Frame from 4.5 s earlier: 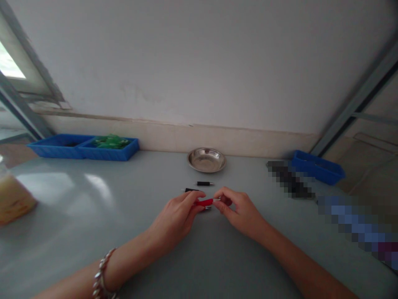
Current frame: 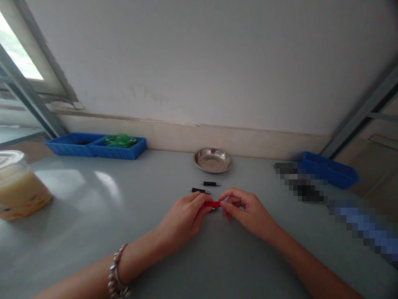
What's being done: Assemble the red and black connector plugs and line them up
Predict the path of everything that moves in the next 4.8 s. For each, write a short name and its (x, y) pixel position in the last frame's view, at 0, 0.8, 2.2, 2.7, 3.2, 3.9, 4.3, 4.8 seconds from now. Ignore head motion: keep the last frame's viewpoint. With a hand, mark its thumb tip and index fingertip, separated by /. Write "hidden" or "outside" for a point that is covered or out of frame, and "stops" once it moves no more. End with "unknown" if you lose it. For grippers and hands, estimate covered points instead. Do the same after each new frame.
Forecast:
red connector barrel: (213, 204) (212, 208) (210, 223) stops
red connector barrel: hidden hidden (206, 210) (214, 207) (215, 205) stops
small silver metal tip: (223, 201) (244, 191) hidden (249, 194) (249, 194) hidden hidden hidden
small silver metal tip: hidden hidden (214, 208) hidden hidden hidden (226, 204) (227, 203)
left hand: (210, 206)/(213, 207) (210, 212)/(212, 211) (201, 213)/(205, 210) (208, 212)/(214, 206) (209, 209)/(214, 206) (209, 210)/(214, 208) (209, 208)/(214, 205) (208, 203)/(213, 202)
right hand: (221, 205)/(219, 203) (245, 192)/(243, 192) (229, 199)/(228, 202) (221, 206)/(226, 217) (223, 203)/(227, 213) (222, 204)/(224, 206) (224, 207)/(224, 204) (226, 207)/(224, 207)

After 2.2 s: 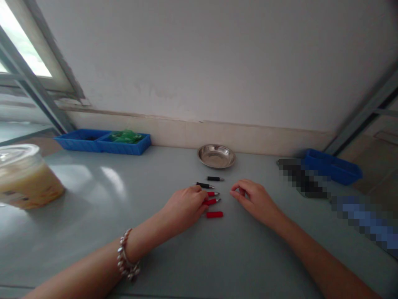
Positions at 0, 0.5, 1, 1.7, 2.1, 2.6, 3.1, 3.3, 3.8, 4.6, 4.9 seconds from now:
red connector barrel: (210, 202) (218, 199) (220, 197) (220, 198) (219, 197) (220, 196) (215, 198) (213, 201) stops
red connector barrel: (210, 194) (210, 194) (210, 194) (210, 194) (210, 194) (210, 194) (210, 194) (210, 194) (210, 189) (217, 190) (221, 192)
small silver metal tip: (218, 200) hidden hidden hidden (230, 196) (231, 195) (245, 192) hidden hidden hidden hidden
small silver metal tip: (217, 194) (217, 194) (217, 194) (217, 194) (217, 194) (217, 194) (217, 194) (217, 194) (217, 190) (226, 189) (230, 194)
left hand: (206, 205)/(209, 202) (213, 203)/(219, 198) (214, 200)/(218, 198) (214, 201)/(218, 199) (214, 199)/(218, 197) (213, 195)/(218, 194) (211, 196)/(214, 192) (207, 199)/(211, 197) (206, 194)/(210, 191) (207, 192)/(211, 189) (207, 197)/(215, 193)
right hand: (232, 192)/(232, 195) (225, 197)/(230, 209) (228, 194)/(231, 205) (227, 195)/(229, 197) (229, 199)/(228, 196) (230, 199)/(228, 199) (248, 192)/(244, 196) (252, 195)/(249, 199) (250, 194)/(249, 194) (232, 189)/(232, 196) (230, 190)/(232, 200)

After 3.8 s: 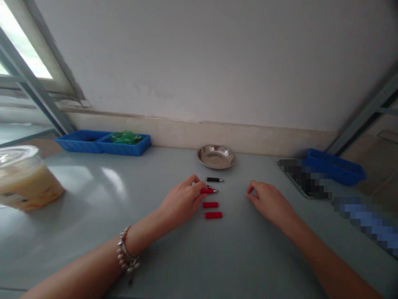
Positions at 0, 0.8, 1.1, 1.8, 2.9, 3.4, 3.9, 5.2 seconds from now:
red connector barrel: (207, 191) (214, 192) (218, 194) stops
small silver metal tip: (216, 191) (224, 191) (228, 196) hidden (229, 196) (229, 196) (229, 196) hidden
left hand: (204, 195)/(208, 192) (205, 193)/(210, 190) (205, 198)/(213, 194) (210, 201)/(214, 198) (207, 198)/(214, 197) (208, 199)/(215, 199) (206, 197)/(213, 198) (211, 201)/(214, 199)
right hand: (249, 195)/(249, 195) (231, 190)/(231, 197) (229, 192)/(231, 201) (226, 198)/(227, 206) (226, 203)/(228, 200) (226, 201)/(227, 201) (227, 200)/(226, 201) (230, 202)/(227, 204)

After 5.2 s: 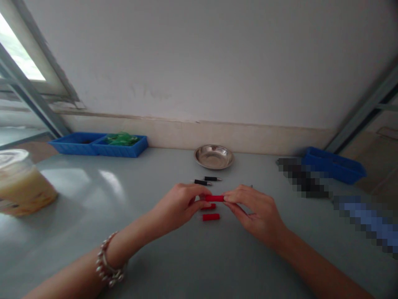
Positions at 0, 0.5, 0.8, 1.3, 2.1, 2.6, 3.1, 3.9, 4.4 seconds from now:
red connector barrel: (215, 199) (216, 199) (211, 191) (210, 202) (207, 191) (208, 202) stops
black connector barrel: (201, 182) (201, 182) (201, 182) (201, 182) (201, 182) (201, 186) (201, 188) (217, 197) (216, 196)
left hand: (210, 202)/(212, 201) (208, 198)/(207, 206) (204, 192)/(203, 198) (204, 201)/(205, 204) (201, 189)/(204, 191) (194, 186)/(198, 185) (199, 189)/(197, 186) (211, 199)/(212, 198) (210, 197)/(211, 198)
right hand: (229, 204)/(225, 206) (231, 204)/(227, 208) (236, 196)/(233, 200) (251, 195)/(246, 198) (249, 197)/(246, 196) (246, 196)/(244, 193) (241, 193)/(239, 191) (225, 200)/(227, 204) (226, 196)/(229, 207)

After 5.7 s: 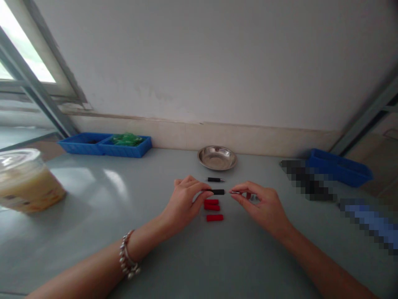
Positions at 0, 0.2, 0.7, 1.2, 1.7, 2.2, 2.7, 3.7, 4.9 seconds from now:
black connector barrel: (217, 192) (211, 192) (209, 197) stops
black connector barrel: (214, 179) (214, 179) (214, 179) (213, 179) (220, 185) (214, 193) (210, 194) (210, 193) (215, 193)
small silver metal tip: (234, 192) (242, 190) hidden hidden hidden hidden hidden hidden hidden
small silver metal tip: (223, 180) (223, 180) (223, 180) (226, 184) (229, 187) (224, 194) (221, 194) hidden hidden
left hand: (211, 193)/(212, 192) (206, 193)/(205, 193) (205, 194)/(205, 196) (200, 197)/(201, 197) (206, 191)/(205, 187) (209, 194)/(211, 188) (209, 198)/(211, 196) (210, 197)/(211, 195) (207, 197)/(210, 196)
right hand: (234, 195)/(231, 194) (242, 191)/(238, 191) (246, 195)/(241, 192) (222, 181)/(221, 178) (229, 188)/(228, 188) (221, 196)/(220, 195) (220, 196)/(218, 198) (220, 193)/(224, 205) (224, 190)/(228, 203)

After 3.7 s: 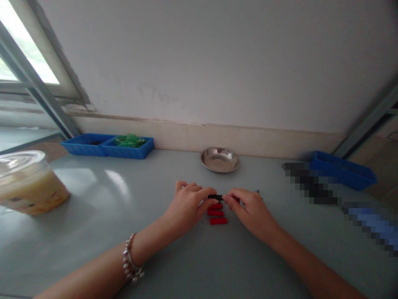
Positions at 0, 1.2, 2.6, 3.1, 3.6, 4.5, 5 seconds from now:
left hand: (214, 200)/(215, 198) (211, 200)/(214, 199) (211, 196)/(213, 194) (211, 194)/(214, 193) (204, 193)/(205, 192) (218, 207)/(215, 205) (221, 228)/(221, 223)
right hand: (225, 196)/(229, 208) (229, 194)/(233, 207) (228, 198)/(230, 200) (230, 196)/(231, 197) (242, 196)/(235, 196) (238, 202)/(239, 199) (239, 201)/(240, 201)

